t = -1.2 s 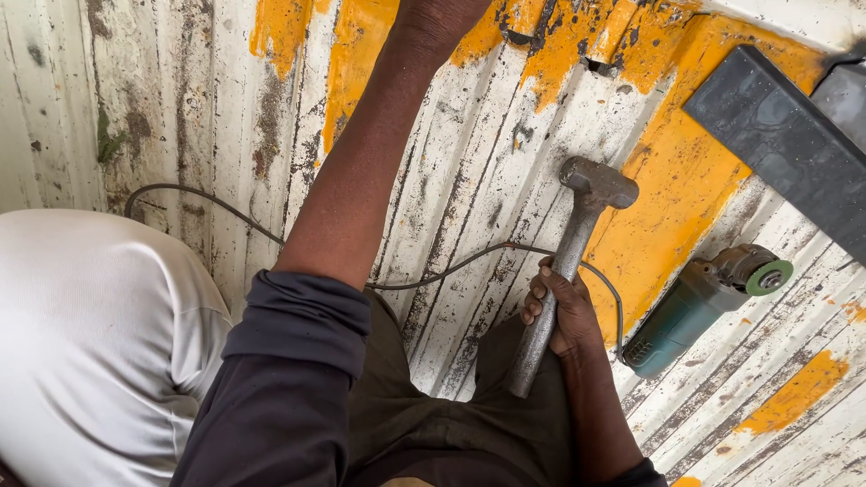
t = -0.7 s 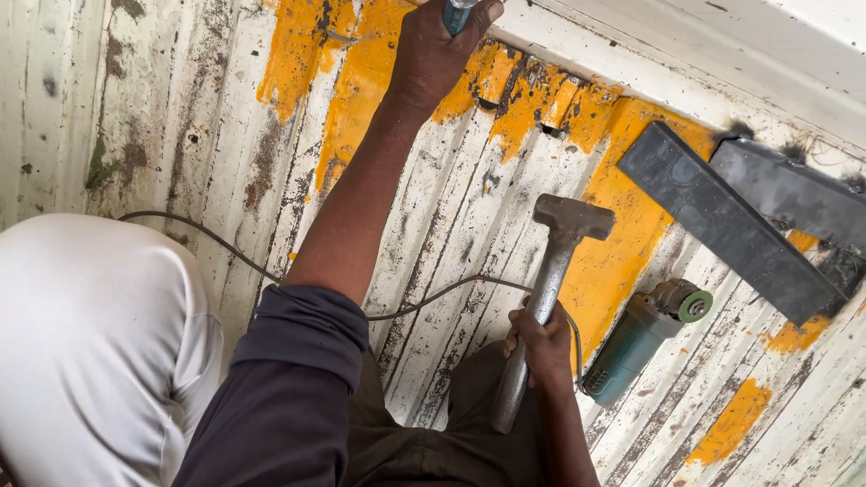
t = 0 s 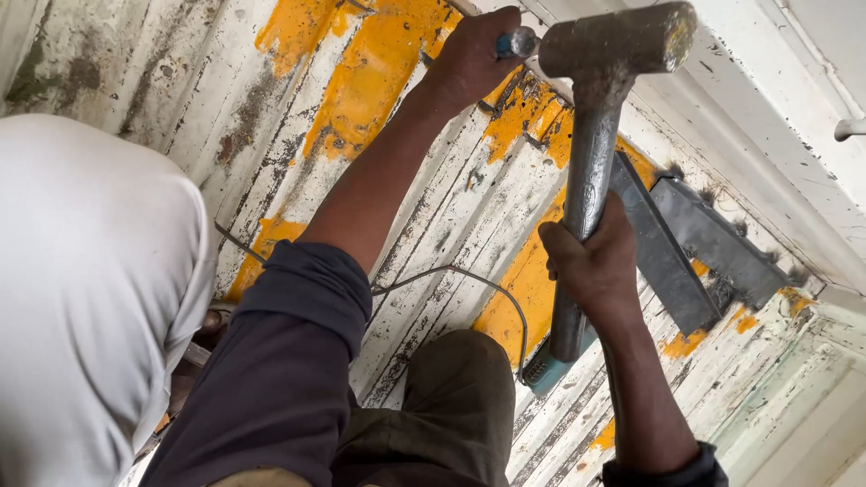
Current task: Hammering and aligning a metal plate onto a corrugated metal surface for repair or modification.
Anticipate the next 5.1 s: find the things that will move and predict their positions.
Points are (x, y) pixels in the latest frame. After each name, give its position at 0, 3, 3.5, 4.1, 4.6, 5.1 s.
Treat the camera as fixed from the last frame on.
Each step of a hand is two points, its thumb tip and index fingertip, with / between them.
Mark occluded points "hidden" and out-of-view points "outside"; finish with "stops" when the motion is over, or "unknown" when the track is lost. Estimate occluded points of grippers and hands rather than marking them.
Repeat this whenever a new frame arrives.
steel sledge hammer: (593, 149) (734, 238) (594, 107) (562, 350) (540, 405) (542, 402)
blue chisel: (511, 45) hidden (422, 8) (477, 309) (459, 330) (435, 318)
left hand: (539, 54)/(519, 40) outside (107, 183)/(265, 185) (283, 269)/(389, 277) (471, 338)/(450, 326) (434, 336)/(423, 322)
right hand: (546, 224)/(577, 206) (620, 250)/(676, 234) (570, 211)/(601, 184) (525, 407)/(538, 392) (523, 435)/(519, 420) (525, 431)/(522, 415)

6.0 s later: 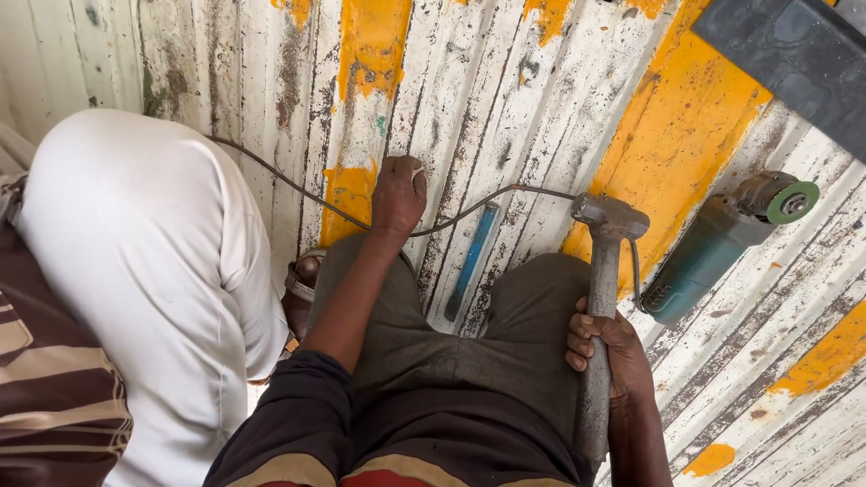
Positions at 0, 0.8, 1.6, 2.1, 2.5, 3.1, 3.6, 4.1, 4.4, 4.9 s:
steel sledge hammer: (604, 287) (604, 270) (515, 63) outside outside outside outside outside outside outside
left hand: (425, 178)/(420, 170) (482, 278)/(476, 277) (316, 96)/(298, 96) (297, 88)/(277, 82) (299, 86)/(277, 79) (309, 92)/(292, 87) (307, 87)/(290, 81) (311, 91)/(294, 83) (311, 91)/(294, 82) (316, 95)/(301, 88)
right hand: (589, 322)/(582, 306) (593, 305)/(586, 293) (468, 146)/(492, 129) outside outside outside outside (361, 6)/outside outside outside

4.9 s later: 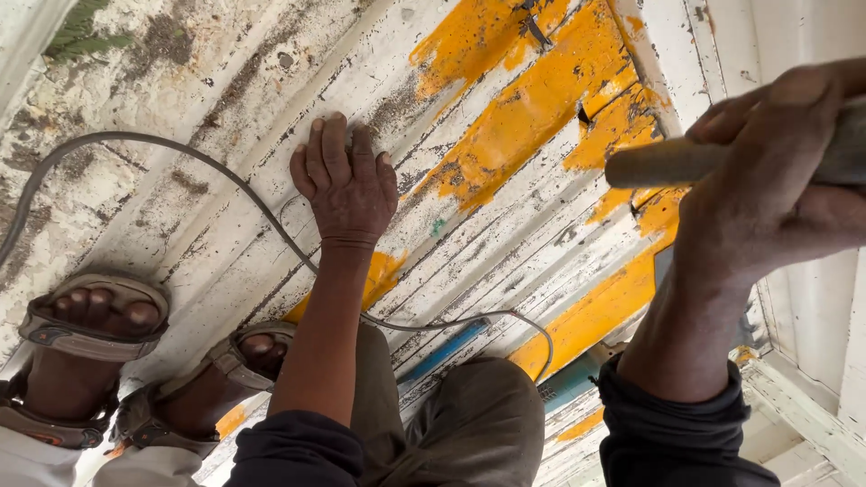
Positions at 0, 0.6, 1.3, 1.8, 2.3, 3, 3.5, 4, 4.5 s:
steel sledge hammer: (846, 146) (814, 77) (589, 173) (466, 267) stops
dark bent metal plate: (663, 268) (663, 268) (663, 268) (663, 268) (671, 267) (665, 173) (662, 159) (659, 144) (656, 127)
left hand: (381, 155)/(360, 129) (387, 155)/(367, 127) (381, 149)/(363, 121) (351, 131)/(337, 102) (354, 133)/(325, 114) (367, 119)/(339, 97) (366, 120)/(336, 97) (365, 117)/(335, 92) (371, 114)/(345, 90)
right hand: (660, 116)/(730, 80) (645, 123)/(714, 97) (532, 252)/(544, 232) (469, 327)/(475, 314) (682, 290)/(695, 289) (709, 191)/(709, 194) unknown

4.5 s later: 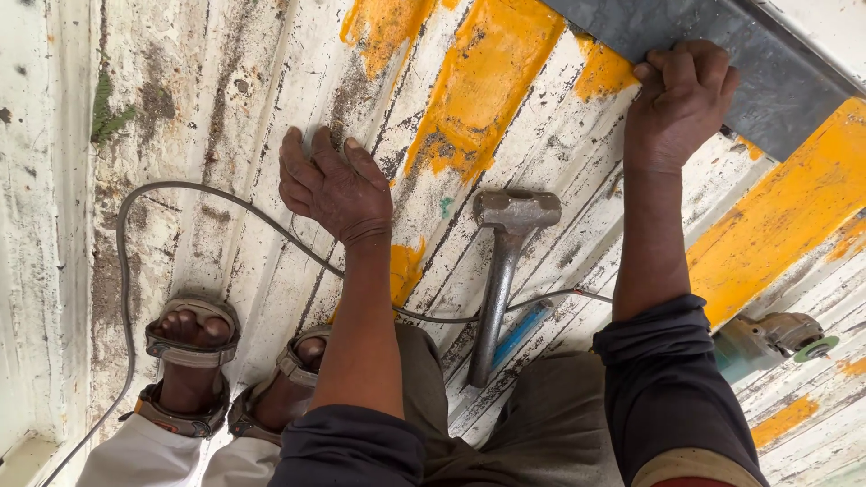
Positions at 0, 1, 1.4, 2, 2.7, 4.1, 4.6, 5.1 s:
dark bent metal plate: (704, 47) (676, 51) (662, 28) (625, 6) (616, 14) (649, 58) stops
right hand: (641, 74)/(650, 66) (537, 27)/outside (531, 34)/outside (474, 2)/outside (481, 25)/outside (594, 111)/(638, 92) (609, 151)/(647, 133) (608, 233)/(639, 214)

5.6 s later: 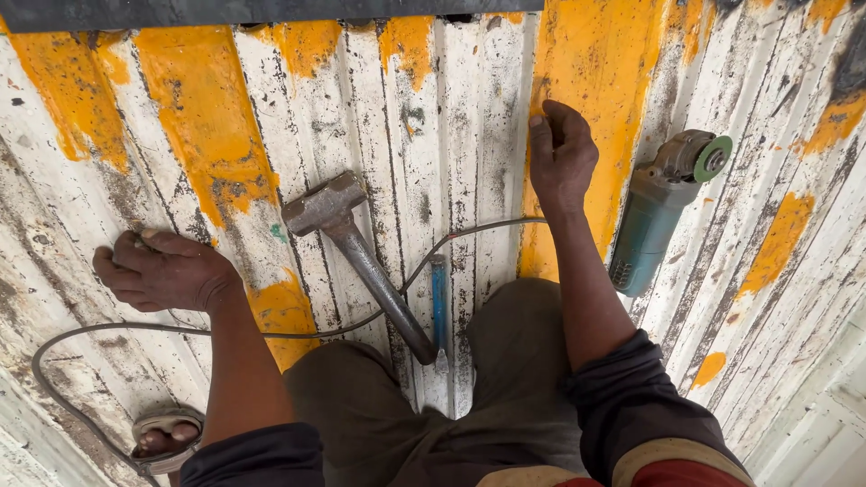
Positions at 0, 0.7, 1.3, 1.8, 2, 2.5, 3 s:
dark bent metal plate: (277, 8) outside outside outside outside outside outside
left hand: (141, 231)/(130, 236) (147, 235)/(118, 238) (129, 229)/(95, 234) (115, 230)/(81, 237) (115, 230)/(79, 237) (122, 230)/(85, 236) (128, 227)/(104, 231)
right hand: (539, 113)/(550, 105) (556, 9)/(553, 7) outside (160, 3)/outside outside (161, 13)/outside (175, 29)/(142, 13)

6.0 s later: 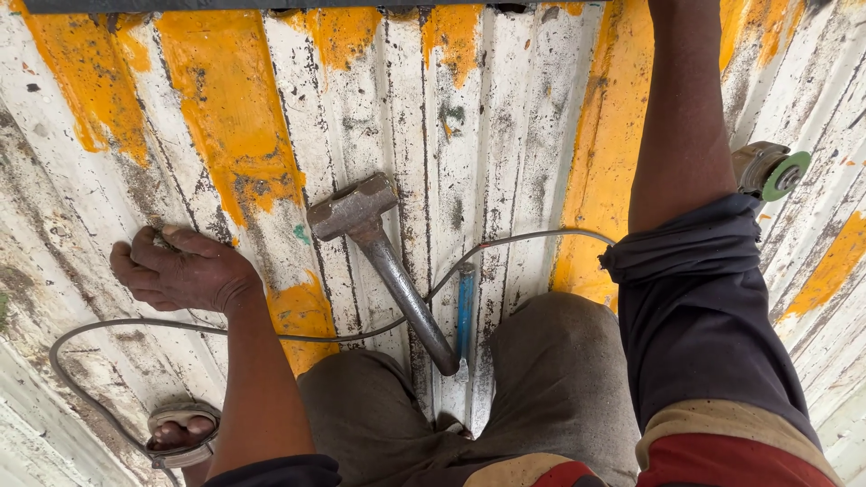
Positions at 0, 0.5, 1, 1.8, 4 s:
dark bent metal plate: (277, 4) (277, 4) (277, 4) (277, 4) outside
left hand: (162, 227)/(147, 230) (160, 230)/(145, 233) (152, 227)/(136, 230) (159, 249)/(129, 249) (329, 32)/(308, 2)

